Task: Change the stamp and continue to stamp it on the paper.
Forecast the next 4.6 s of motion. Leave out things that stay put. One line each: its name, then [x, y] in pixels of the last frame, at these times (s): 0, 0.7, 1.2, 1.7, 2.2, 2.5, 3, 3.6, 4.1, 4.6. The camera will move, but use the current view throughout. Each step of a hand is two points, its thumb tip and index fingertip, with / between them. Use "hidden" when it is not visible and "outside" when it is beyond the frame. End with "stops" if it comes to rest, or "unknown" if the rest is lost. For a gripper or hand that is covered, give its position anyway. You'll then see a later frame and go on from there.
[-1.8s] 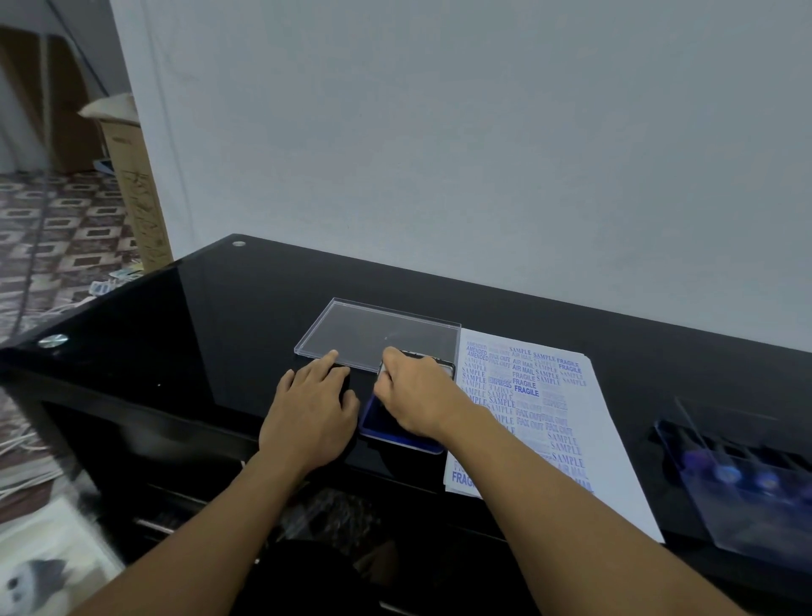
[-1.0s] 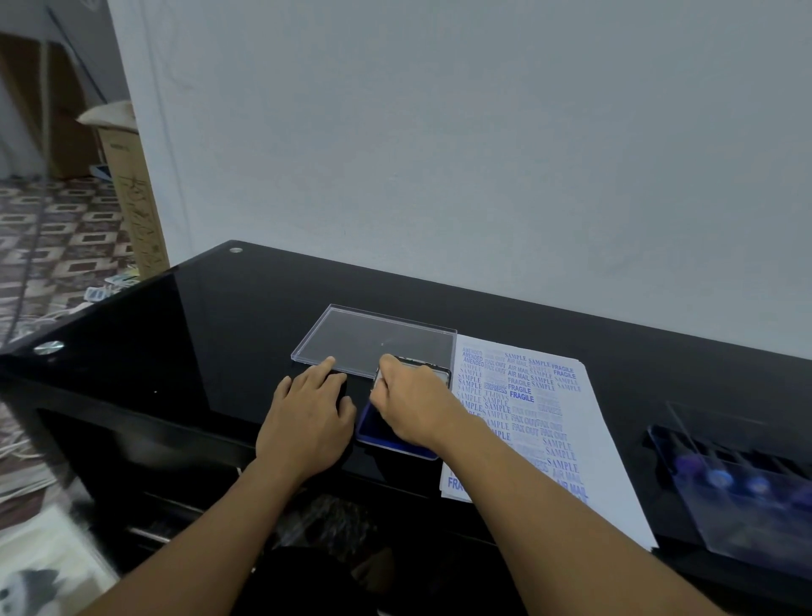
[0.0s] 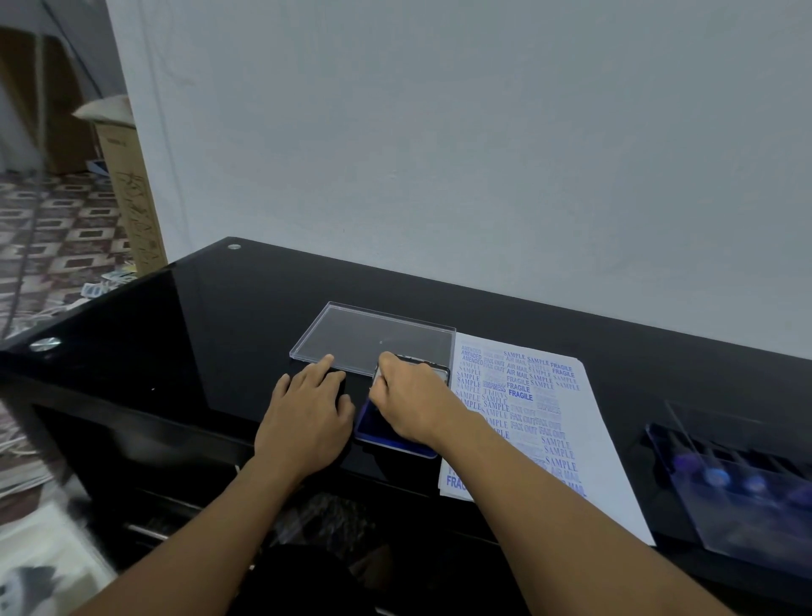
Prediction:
left hand: [345, 392]/[343, 369] [344, 392]/[343, 372] [344, 392]/[343, 374] [345, 392]/[344, 374] [344, 392]/[343, 374] [344, 392]/[343, 374] [345, 391]/[344, 373] [345, 392]/[344, 372] [345, 390]/[345, 376] [359, 371]/[363, 350]

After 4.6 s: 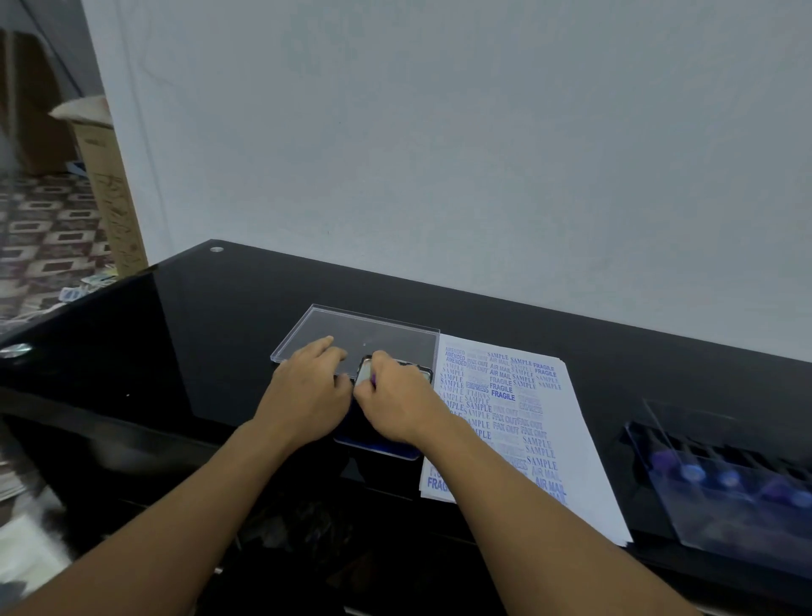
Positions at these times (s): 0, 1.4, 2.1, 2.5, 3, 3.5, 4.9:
purple-handled rubber stamp: hidden [581, 372] [559, 377] [557, 379] [549, 383] stops
left hand: [340, 373]/[344, 352] [522, 366]/[519, 352] [519, 375]/[516, 363] stops
right hand: [366, 377]/[375, 384] [575, 358]/[583, 367] [550, 365]/[564, 372] [548, 366]/[563, 373] [546, 369]/[558, 376] stops

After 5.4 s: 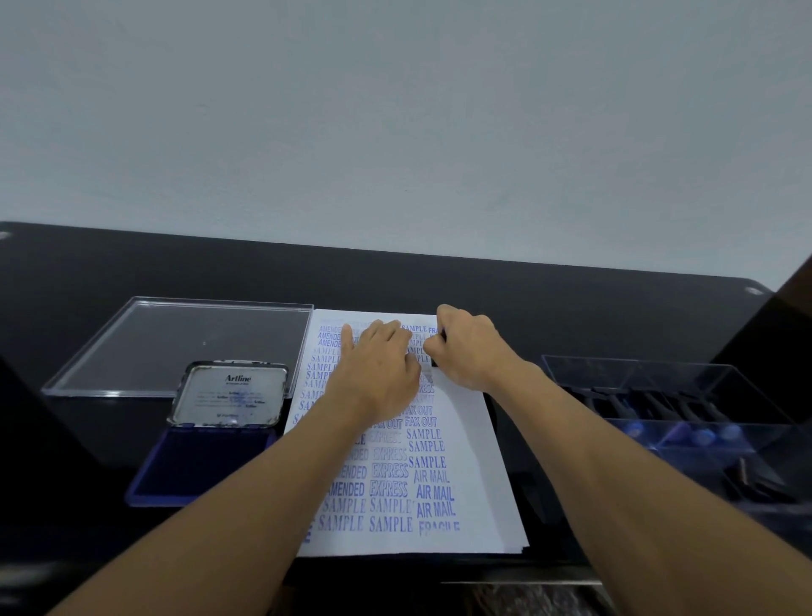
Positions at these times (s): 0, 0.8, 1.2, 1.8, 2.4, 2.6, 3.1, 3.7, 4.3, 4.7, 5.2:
purple-handled rubber stamp: [439, 351] [438, 350] hidden hidden hidden hidden hidden [441, 348] [472, 317] [487, 302] [546, 299]
left hand: [410, 350]/[408, 331] [411, 349]/[409, 328] [411, 351]/[409, 331] [411, 349]/[410, 331] [411, 349]/[408, 329] [411, 349]/[408, 328] [412, 349]/[408, 330] [412, 349]/[410, 330] [405, 336]/[406, 313] [395, 313]/[395, 287] [411, 297]/[412, 263]
right hand: [437, 336]/[449, 339] [436, 336]/[448, 339] [435, 337]/[447, 341] [436, 338]/[446, 341] [437, 336]/[448, 340] [436, 336]/[448, 339] [437, 336]/[447, 341] [434, 336]/[449, 339] [468, 303]/[471, 312] [483, 287]/[481, 295] [563, 265]/[531, 284]

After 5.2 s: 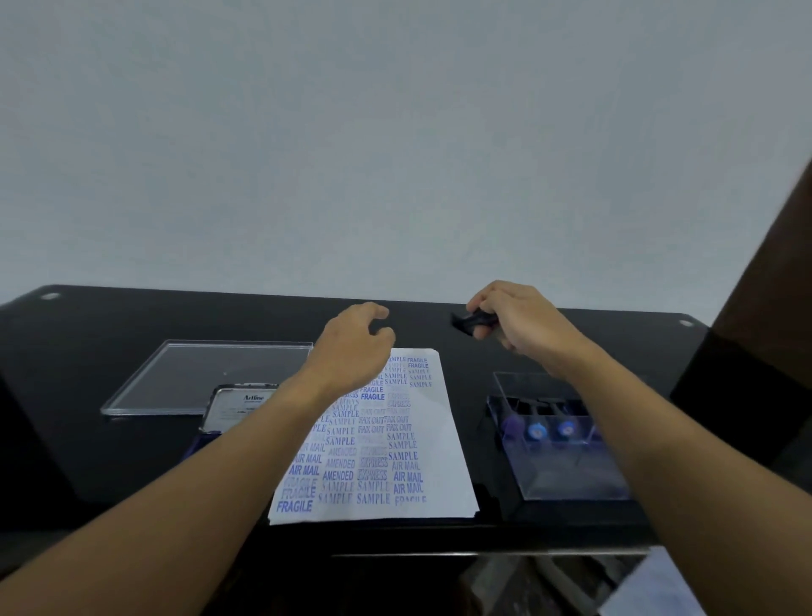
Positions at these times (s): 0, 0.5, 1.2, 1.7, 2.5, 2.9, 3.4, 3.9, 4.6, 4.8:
purple-handled rubber stamp: [475, 321] [549, 377] [552, 444] [549, 465] hidden hidden hidden [547, 484] hidden hidden
blue-handled rubber stamp: [683, 478] [683, 478] [683, 478] [683, 478] hidden hidden [643, 416] [548, 374] [331, 382] [294, 394]
left hand: [385, 326]/[387, 302] [440, 365]/[442, 343] [498, 436]/[500, 426] [500, 428]/[503, 410] [645, 438]/[627, 408] [650, 453]/[622, 429] [613, 423]/[603, 392] [451, 379]/[448, 346] [217, 404]/[222, 374] [185, 411]/[192, 379]
right hand: [488, 299]/[468, 313] [540, 356]/[549, 367] [534, 454]/[547, 445] [532, 449]/[538, 459] [683, 447]/[691, 458] [678, 470]/[684, 478] [669, 418]/[673, 424] [554, 371]/[552, 372] [307, 382]/[311, 383] [272, 393]/[272, 397]

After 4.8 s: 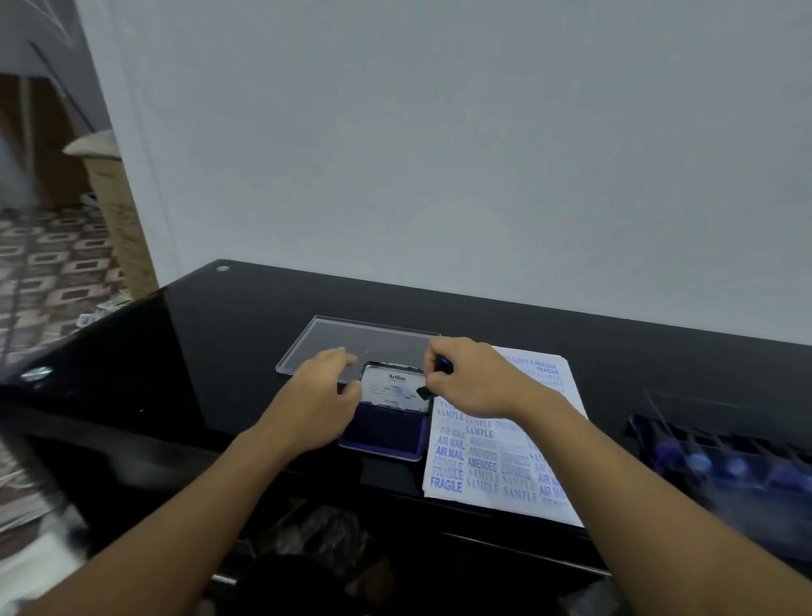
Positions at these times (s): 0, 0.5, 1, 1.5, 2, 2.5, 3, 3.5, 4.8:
blue-handled rubber stamp: [434, 380] [376, 393] hidden hidden hidden hidden hidden hidden [570, 353]
left hand: [353, 379]/[356, 352] [330, 392]/[333, 365] [328, 399]/[327, 371] [327, 400]/[331, 379] [328, 399]/[331, 377] [328, 401]/[331, 378] [328, 399]/[331, 378] [329, 401]/[331, 380] [511, 352]/[505, 326]
right hand: [433, 375]/[433, 379] [373, 378]/[383, 387] [354, 388]/[367, 392] [353, 392]/[364, 395] [356, 392]/[365, 395] [355, 397]/[365, 396] [357, 396]/[365, 396] [354, 397]/[366, 396] [553, 341]/[554, 350]

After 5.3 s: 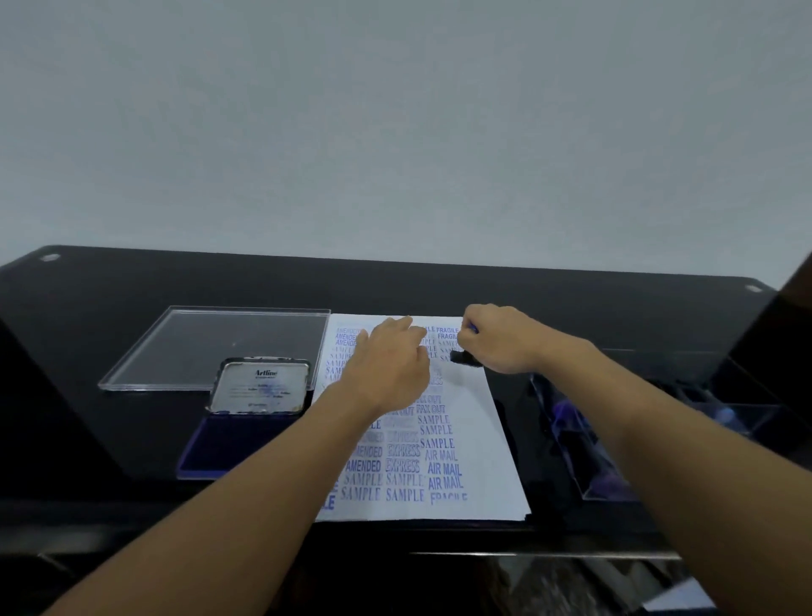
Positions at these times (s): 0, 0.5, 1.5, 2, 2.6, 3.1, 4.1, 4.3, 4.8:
blue-handled rubber stamp: [467, 348] [454, 353] [445, 358] [445, 358] [445, 358] [444, 359] [457, 334] [467, 305] [482, 283]
left hand: [420, 344]/[420, 325] [420, 359]/[421, 340] [423, 359]/[424, 339] [423, 360]/[423, 342] [423, 359]/[424, 340] [424, 358]/[424, 341] [421, 342]/[418, 321] [424, 323]/[422, 304] [421, 297]/[420, 271]
right hand: [464, 331]/[470, 343] [447, 336]/[456, 346] [449, 345]/[459, 347] [449, 344]/[459, 346] [448, 344]/[458, 346] [447, 346]/[456, 347] [456, 319]/[461, 329] [462, 290]/[466, 301] [475, 268]/[481, 271]

